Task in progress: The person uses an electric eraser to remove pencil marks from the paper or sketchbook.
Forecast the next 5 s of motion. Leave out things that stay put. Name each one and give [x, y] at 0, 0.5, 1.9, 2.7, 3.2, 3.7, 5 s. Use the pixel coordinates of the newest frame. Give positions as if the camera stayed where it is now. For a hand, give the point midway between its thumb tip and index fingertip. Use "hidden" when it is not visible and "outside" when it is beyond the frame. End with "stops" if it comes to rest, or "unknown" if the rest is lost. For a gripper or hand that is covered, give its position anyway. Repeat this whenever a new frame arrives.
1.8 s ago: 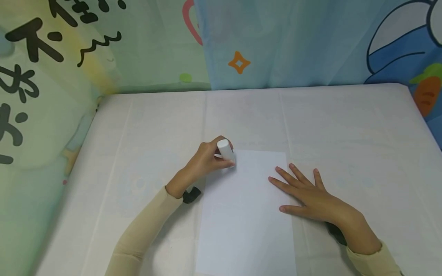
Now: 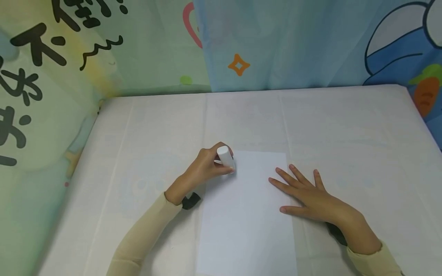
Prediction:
white electric eraser: [226, 158] [227, 160] [227, 161] [228, 157] [227, 155] [227, 153] [227, 149]

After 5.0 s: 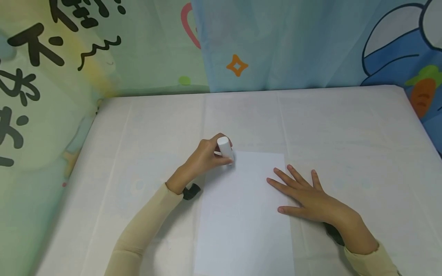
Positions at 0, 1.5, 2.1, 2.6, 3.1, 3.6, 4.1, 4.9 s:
white electric eraser: [225, 149] [225, 141] [226, 138] [226, 138] [227, 139] stops
left hand: [244, 153] [244, 146] [244, 144] [244, 143] [245, 144] stops

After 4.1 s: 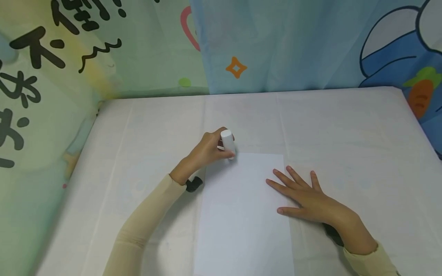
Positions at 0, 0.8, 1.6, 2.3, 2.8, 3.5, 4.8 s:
white electric eraser: [228, 142] [226, 143] [226, 144] [227, 150] [226, 154] [226, 163] [225, 155]
left hand: [246, 147] [245, 148] [244, 148] [245, 155] [245, 158] [244, 167] [244, 158]

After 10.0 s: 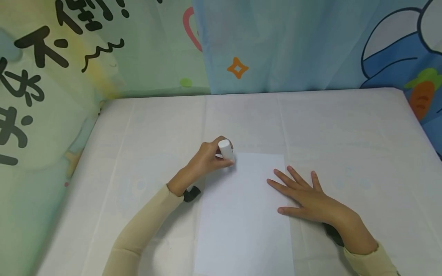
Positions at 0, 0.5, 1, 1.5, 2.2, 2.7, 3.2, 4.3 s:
white electric eraser: [227, 151] [227, 157] [225, 161] [225, 166] [225, 164] [225, 161] [225, 158] [224, 148]
left hand: [245, 155] [245, 160] [244, 164] [245, 169] [245, 168] [245, 165] [244, 162] [244, 153]

